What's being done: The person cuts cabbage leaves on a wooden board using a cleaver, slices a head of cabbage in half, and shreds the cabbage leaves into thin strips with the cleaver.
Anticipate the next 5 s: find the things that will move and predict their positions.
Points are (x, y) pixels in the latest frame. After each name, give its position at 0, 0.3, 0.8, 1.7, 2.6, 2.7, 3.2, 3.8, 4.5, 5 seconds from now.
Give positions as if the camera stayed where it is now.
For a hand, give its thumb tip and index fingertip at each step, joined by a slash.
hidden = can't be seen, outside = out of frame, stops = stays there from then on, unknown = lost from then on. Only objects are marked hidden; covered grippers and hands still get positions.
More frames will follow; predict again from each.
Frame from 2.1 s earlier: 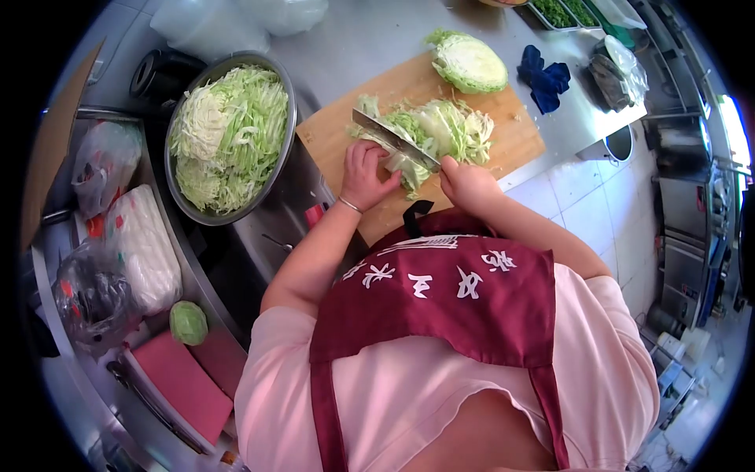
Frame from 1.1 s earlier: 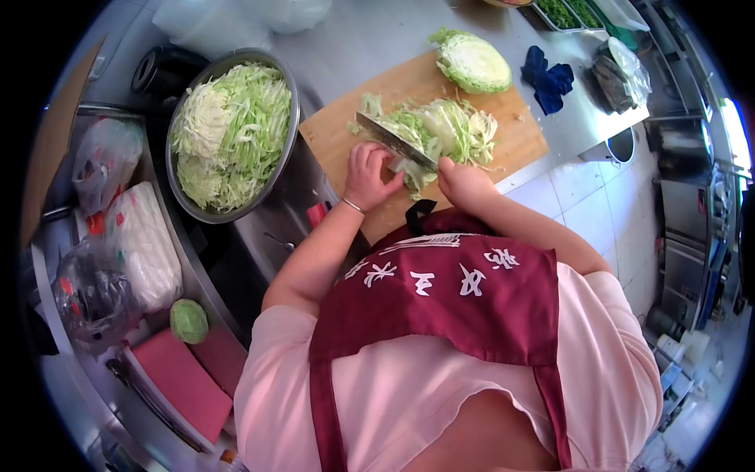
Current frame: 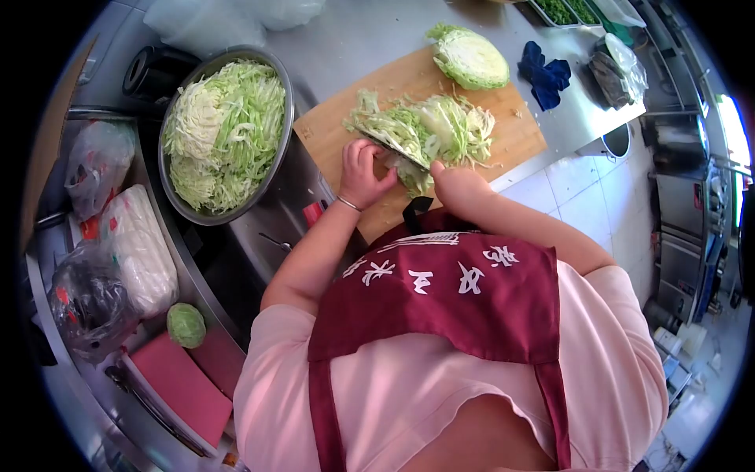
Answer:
steel cleaver: (393, 149) (397, 150) (399, 148) (398, 146) (399, 147) (397, 143) (379, 142) (376, 143) (382, 138) (410, 136)
bunch of cabbage leaves: (400, 165) (407, 171) (408, 171) (396, 162) (379, 192) stops
left hand: (392, 168)/(379, 151) (395, 172)/(384, 155) (416, 199)/(416, 183) (409, 179)/(400, 156) (377, 177)/(367, 161) (369, 164)/(362, 155) (368, 153)/(365, 147) (369, 154)/(366, 147) (366, 156)/(363, 150) (376, 152)/(368, 137)
right hand: (444, 187)/(443, 179) (445, 184)/(447, 179) (444, 177)/(448, 174) (442, 177)/(449, 173) (440, 177)/(448, 173) (439, 177)/(447, 174) (428, 178)/(436, 174) (430, 185)/(431, 177) (425, 173)/(434, 170) (451, 178)/(460, 175)

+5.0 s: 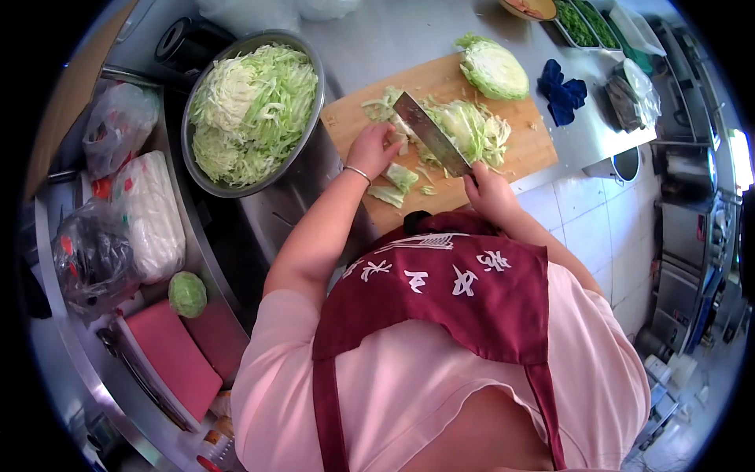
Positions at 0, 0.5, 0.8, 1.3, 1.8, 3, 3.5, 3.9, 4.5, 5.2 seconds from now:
steel cleaver: (432, 133) (413, 151) (397, 163) (394, 158) (403, 166) (395, 151) (392, 166) (394, 154) (391, 165) (390, 160)
left hand: (397, 146)/(391, 131) (389, 184)/(389, 171) (394, 189)/(392, 177) (394, 187)/(393, 176) (396, 185)/(396, 173) (394, 184)/(393, 175) (394, 184)/(393, 175) (393, 184)/(391, 175) (393, 184)/(390, 173) (377, 197)/(373, 182)
right hand: (466, 177)/(474, 175) (456, 187)/(463, 183) (448, 193)/(453, 188) (442, 188)/(445, 183) (453, 194)/(454, 187) (442, 182)/(447, 178) (443, 194)/(444, 190) (441, 184)/(446, 182) (439, 196)/(442, 191) (436, 189)/(443, 185)

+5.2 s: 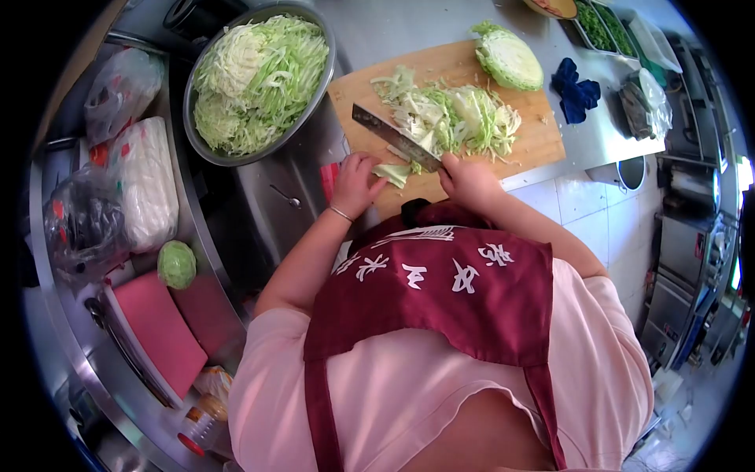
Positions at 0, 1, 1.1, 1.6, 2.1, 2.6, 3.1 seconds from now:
steel cleaver: (396, 137) (392, 140) (388, 143) (389, 140) (392, 140) (388, 148) (457, 103)
bunch of cabbage leaves: (392, 175) (399, 165) (399, 165) (401, 165) (402, 166) (398, 159) hidden
left hand: (379, 175)/(376, 159) (390, 174)/(392, 165) (390, 173)/(391, 165) (391, 172)/(392, 166) (391, 170)/(393, 164) (391, 172)/(393, 165) (400, 166)/(404, 131)
right hand: (442, 171)/(449, 167) (437, 176)/(441, 172) (437, 178)/(442, 174) (435, 177)/(438, 174) (434, 177)/(439, 173) (433, 182)/(438, 179) (485, 163)/(495, 163)

